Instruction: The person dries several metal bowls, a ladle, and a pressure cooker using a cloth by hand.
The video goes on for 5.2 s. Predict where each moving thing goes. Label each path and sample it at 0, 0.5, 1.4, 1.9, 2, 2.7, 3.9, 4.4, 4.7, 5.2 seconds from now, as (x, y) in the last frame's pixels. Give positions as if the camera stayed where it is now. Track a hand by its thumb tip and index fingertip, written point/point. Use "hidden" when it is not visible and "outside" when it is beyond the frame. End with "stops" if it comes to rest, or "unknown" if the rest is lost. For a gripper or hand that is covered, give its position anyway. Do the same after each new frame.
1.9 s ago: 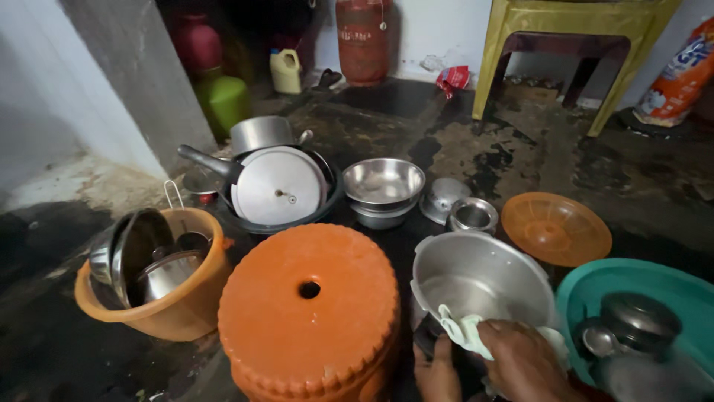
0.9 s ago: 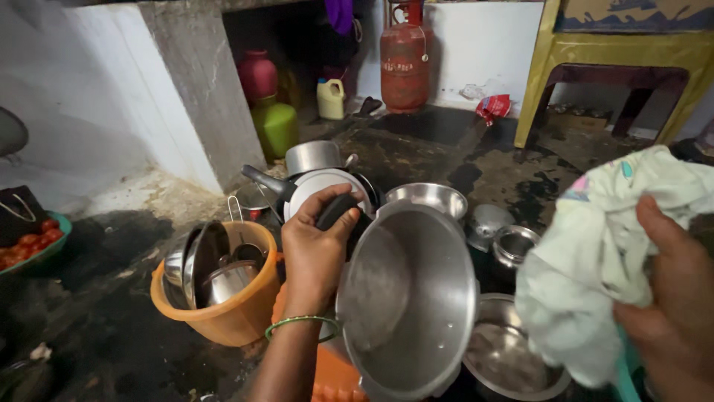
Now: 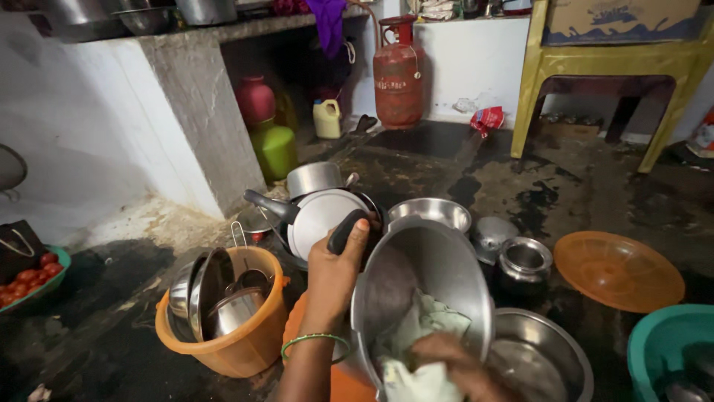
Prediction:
aluminium pressure cooker pot with black handle: (419, 304) (425, 321) (431, 327) (444, 346) (448, 346) (407, 332) (415, 324) (410, 324) (414, 321) (412, 307)
pale green cloth: (422, 352) (416, 317) (419, 306) (403, 342) (425, 321) (421, 357) (466, 333) outside (455, 347) (439, 366)
left hand: (363, 224)/(372, 226) (382, 225)/(386, 234) (390, 222)/(390, 232) (436, 237)/(426, 231) (443, 240)/(431, 241) (359, 240)/(360, 233) (410, 234)/(377, 252) (408, 232)/(382, 237) (400, 227)/(378, 241) (401, 241)/(362, 201)
right hand: (441, 345)/(432, 314) (389, 364)/(381, 341) (402, 349)/(408, 343) (374, 309)/(374, 305) (393, 286)/(389, 285) (429, 310)/(413, 312) (430, 371)/(425, 359) (369, 381)/(372, 378) (371, 362)/(375, 364) (375, 393)/(378, 372)

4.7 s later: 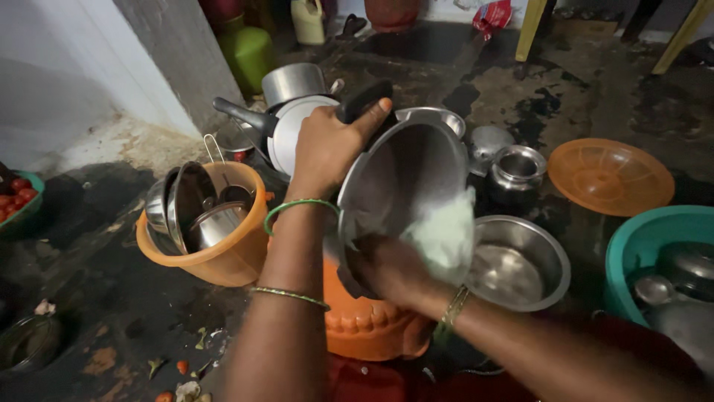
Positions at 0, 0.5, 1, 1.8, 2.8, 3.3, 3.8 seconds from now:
aluminium pressure cooker pot with black handle: (399, 205) (396, 190) (373, 186) (363, 206) (371, 199) stops
pale green cloth: (441, 234) (424, 248) (389, 315) (424, 166) (396, 217) (379, 242) (361, 257)
left hand: (384, 103)/(361, 126) (385, 120)/(341, 79) (371, 131)/(370, 103) (347, 148)/(371, 116) (353, 146)/(379, 112) (345, 150)/(376, 114) (347, 149)/(375, 113)
right hand: (359, 252)/(363, 253) (362, 273)/(365, 256) (349, 262)/(360, 252) (398, 216)/(392, 206) (316, 219)/(309, 201) (359, 200)/(358, 179) (331, 194)/(339, 185)

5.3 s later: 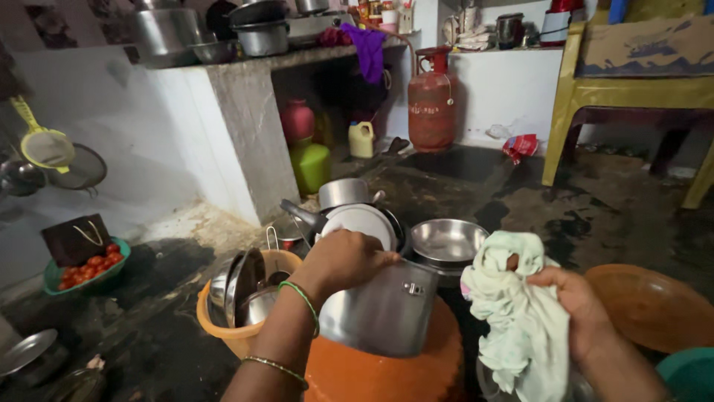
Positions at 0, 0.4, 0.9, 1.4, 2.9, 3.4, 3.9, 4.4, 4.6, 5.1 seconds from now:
aluminium pressure cooker pot with black handle: (377, 304) (372, 303) (361, 303) (362, 295) (376, 294) (384, 283) (378, 302) (358, 301) (378, 320) (373, 315)
pale green cloth: (515, 313) (453, 275) (408, 302) (385, 302) (418, 298) (382, 290) (408, 304) (399, 289) (430, 308) (407, 300)
left hand: (390, 258)/(375, 255) (372, 228)/(364, 241) (357, 227)/(362, 241) (354, 238)/(349, 254) (392, 315)/(387, 314) (351, 239)/(353, 252) (361, 244)/(366, 269) (369, 309)/(370, 320) (361, 265)/(359, 271) (337, 258)/(349, 263)
right hand: (530, 277)/(499, 266) (464, 212)/(443, 222) (387, 230)/(391, 219) (381, 199)/(384, 200) (411, 263)/(423, 254) (376, 348)/(367, 317) (380, 254)/(380, 235) (374, 259)/(372, 239) (389, 244)/(383, 232) (390, 271)/(387, 249)

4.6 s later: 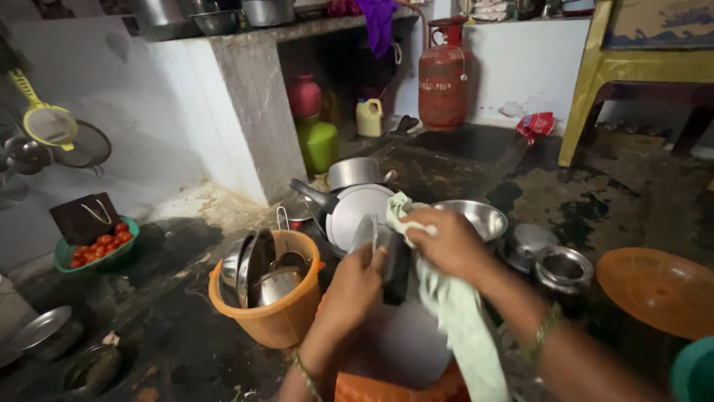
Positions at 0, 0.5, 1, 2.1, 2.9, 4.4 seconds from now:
aluminium pressure cooker pot with black handle: (396, 307) (390, 300) (381, 293) (403, 302) (401, 306) (384, 284)
pale green cloth: (452, 296) (427, 287) (438, 294) (456, 314) (434, 296) (379, 302)
left hand: (380, 249)/(376, 255) (353, 241)/(365, 246) (394, 282)/(388, 286) (388, 227)/(389, 237) (381, 245)/(383, 253) (304, 283)/(322, 286)
right hand: (409, 228)/(402, 215) (410, 256)/(407, 233) (414, 251)/(416, 230) (422, 237)/(423, 215) (410, 262)/(413, 237) (383, 354)/(371, 329)

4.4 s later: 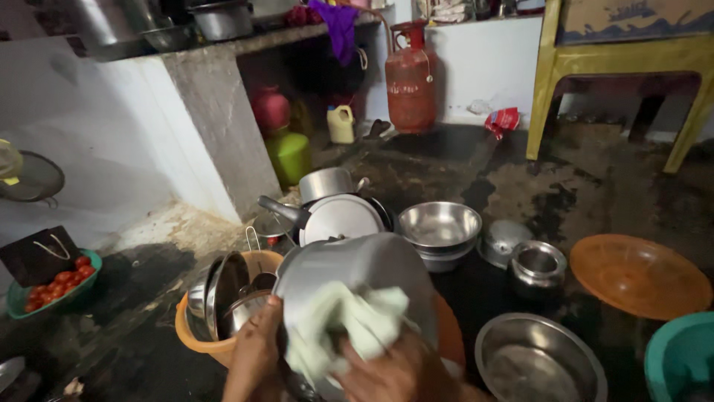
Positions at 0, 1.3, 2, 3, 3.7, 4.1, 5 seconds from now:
aluminium pressure cooker pot with black handle: (357, 301) (364, 306) (350, 318) (376, 319) (357, 308) (374, 314) (377, 318)
pale green cloth: (344, 329) (332, 324) (415, 310) (528, 289) (398, 275) (420, 303) (422, 295)
left hand: (272, 310)/(292, 310) (269, 299)/(294, 310) (268, 303)/(296, 310) (302, 336)/(282, 313) (385, 287)/(386, 262) (363, 305)/(379, 257) (344, 297)/(359, 244)
right hand: (351, 386)/(335, 361) (314, 300)/(299, 276) (409, 228)/(410, 233) (578, 231)/(553, 231) (401, 263)/(395, 239) (423, 227)/(418, 211) (437, 240)/(439, 233)

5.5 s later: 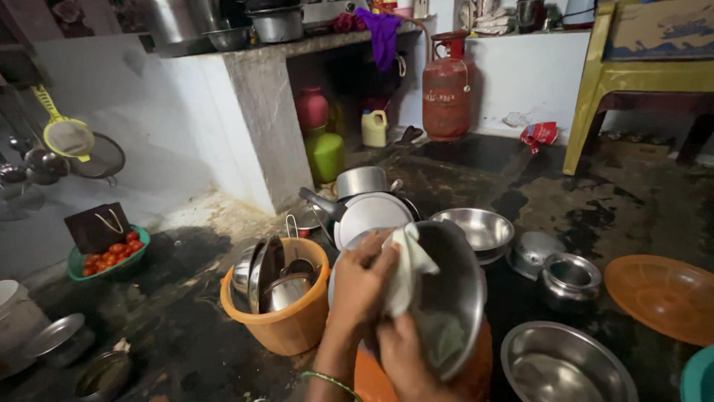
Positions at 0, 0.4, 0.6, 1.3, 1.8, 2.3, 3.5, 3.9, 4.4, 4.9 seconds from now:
aluminium pressure cooker pot with black handle: (418, 299) (409, 303) (425, 307) (420, 304) (421, 306) (419, 308) (419, 306) (427, 309) (434, 315) (429, 315)
pale green cloth: (411, 279) (400, 299) (423, 312) (412, 306) (420, 342) (430, 326) (390, 346) (394, 363) (444, 292) (433, 383)
left hand: (391, 246)/(391, 228) (378, 256)/(389, 231) (386, 270)/(404, 237) (384, 258)/(393, 228) (396, 254)/(398, 233) (390, 267)/(398, 234) (379, 258)/(390, 228) (387, 261)/(403, 227) (401, 267)/(419, 236) (402, 262)/(412, 235)
right hand: (377, 319)/(371, 299) (421, 314)/(417, 300) (376, 338)/(362, 319) (392, 337)/(390, 306) (422, 297)/(425, 263) (371, 321)/(367, 318) (401, 328)/(406, 326) (371, 308)/(367, 289) (422, 300)/(408, 278) (415, 367)/(392, 327)

